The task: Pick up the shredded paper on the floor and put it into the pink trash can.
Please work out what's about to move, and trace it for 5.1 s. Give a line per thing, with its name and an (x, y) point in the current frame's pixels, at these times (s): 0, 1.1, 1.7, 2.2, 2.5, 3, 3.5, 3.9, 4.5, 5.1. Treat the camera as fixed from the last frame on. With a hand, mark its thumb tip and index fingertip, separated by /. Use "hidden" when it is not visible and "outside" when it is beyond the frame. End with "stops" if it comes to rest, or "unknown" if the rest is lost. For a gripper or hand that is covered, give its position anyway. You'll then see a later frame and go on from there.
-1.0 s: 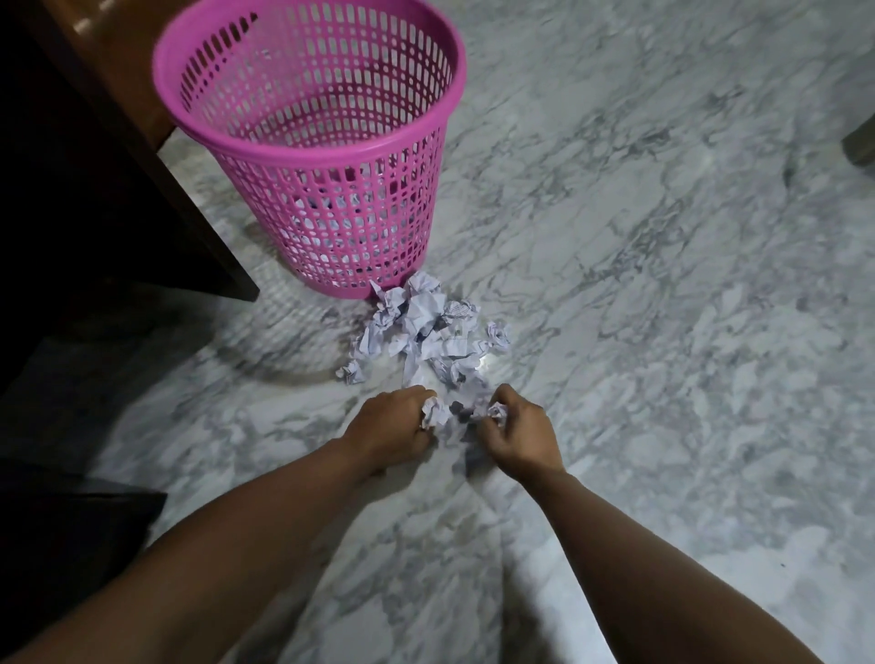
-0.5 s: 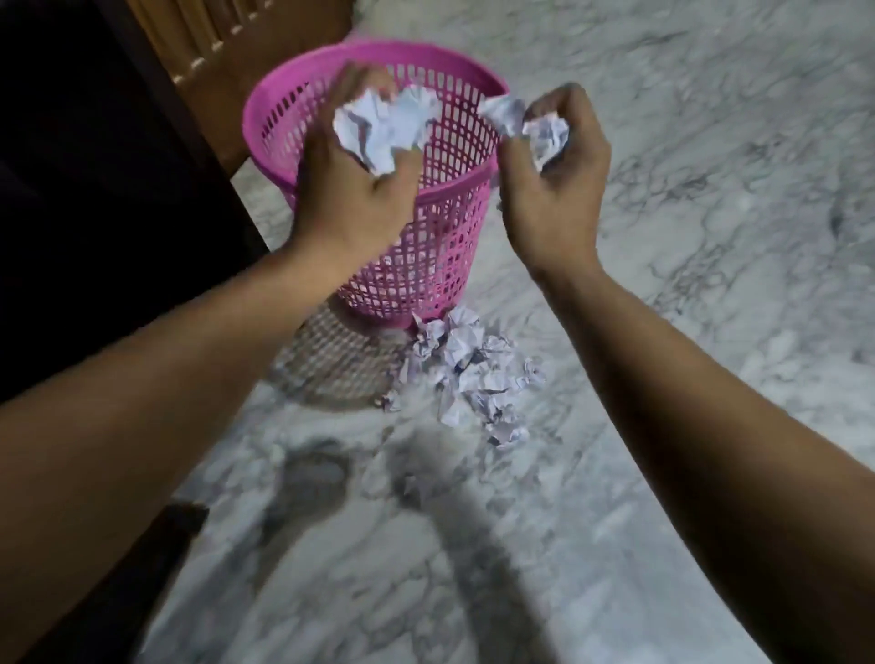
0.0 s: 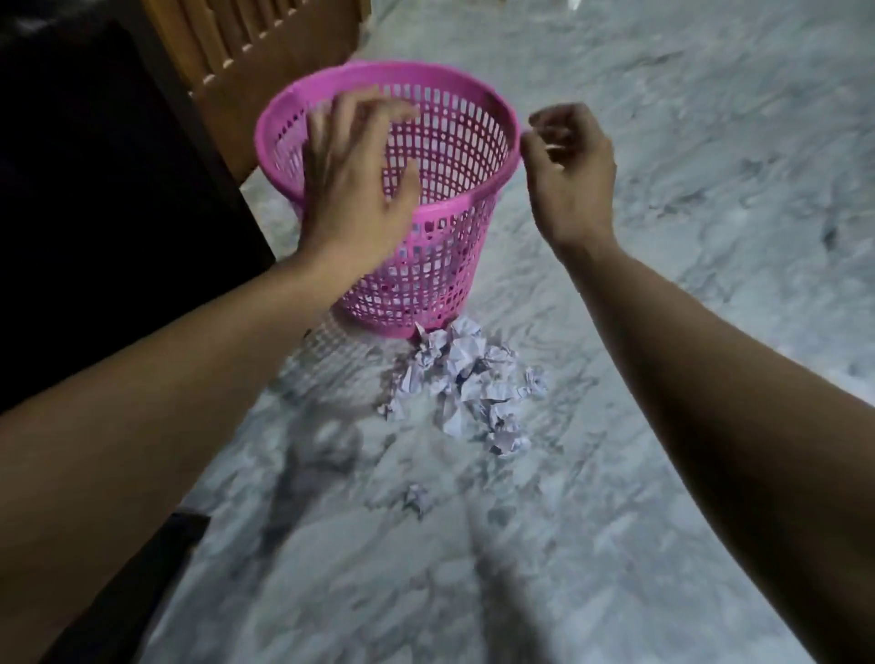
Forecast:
handful of crumpled white paper: hidden (461, 409) (440, 413) (399, 125) (381, 65) hidden hidden hidden hidden hidden
handful of crumpled white paper: hidden (488, 422) (520, 399) (549, 111) (438, 97) hidden hidden hidden hidden hidden
handful of white paper scraps: hidden hidden (462, 461) (462, 461) (462, 461) (462, 461) (478, 454) (448, 386) (450, 379) (452, 372)
handful of white paper scraps: hidden hidden (490, 481) (490, 481) (490, 481) (490, 481) (501, 487) (503, 430) (505, 347) hidden
left hand: (413, 167)/(409, 109) (465, 441)/(457, 420) (445, 422)/(437, 410) (397, 146)/(392, 133) (392, 83)/(359, 46) (453, 407)/(459, 378) (470, 456)/(478, 455) (445, 393)/(441, 394) (464, 387)/(458, 332) (464, 380)/(453, 368)
right hand: (530, 135)/(535, 133) (478, 429)/(498, 436) (496, 411)/(497, 425) (522, 114)/(524, 138) (414, 87)/(439, 80) (495, 413)/(504, 384) (513, 466)/(511, 457) (465, 510)/(485, 503) (509, 342)/(521, 355) (482, 387)/(501, 397)

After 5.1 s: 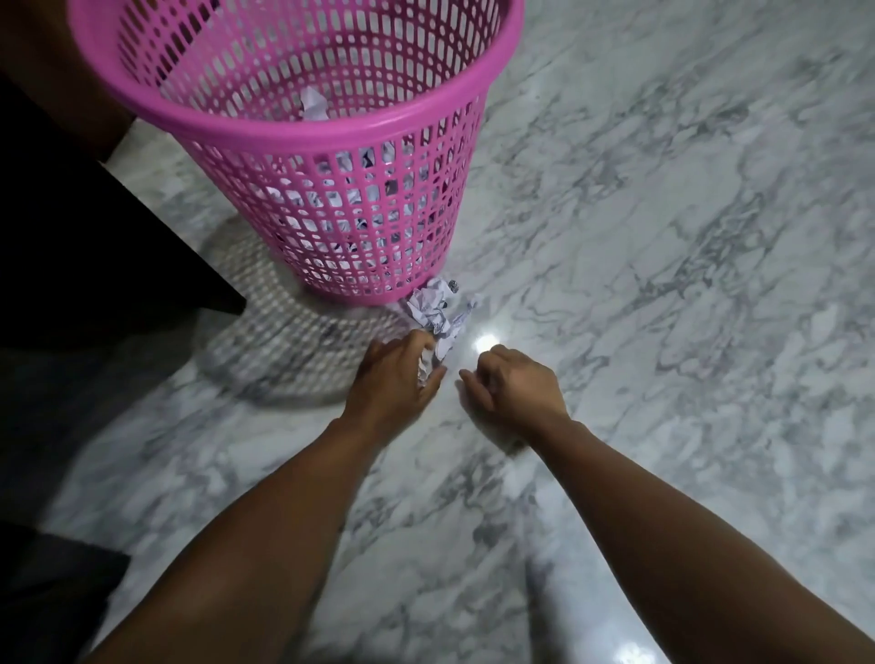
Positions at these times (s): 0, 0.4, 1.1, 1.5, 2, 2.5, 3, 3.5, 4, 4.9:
handful of white paper scraps: (425, 366) (412, 428) outside hidden hidden hidden hidden hidden hidden hidden
crumpled white paper clump: (436, 309) (436, 309) (436, 309) (436, 309) (450, 305) (432, 347) (435, 419) (388, 447) (430, 520) outside
small white paper scrap: hidden hidden hidden hidden hidden hidden hidden (442, 423) (434, 320) outside
left hand: (443, 369)/(429, 355) (419, 429)/(422, 413) outside (374, 56)/outside (445, 335)/(458, 301) (447, 359)/(443, 338) (435, 389)/(404, 427) (406, 446)/(393, 429) (443, 545)/(435, 489) outside
right hand: (466, 376)/(489, 387) (475, 409)/(501, 433) outside (578, 156)/(553, 143) (439, 343)/(451, 277) (448, 368)/(446, 340) (484, 375)/(480, 360) (433, 461)/(437, 445) (488, 448)/(505, 473) outside

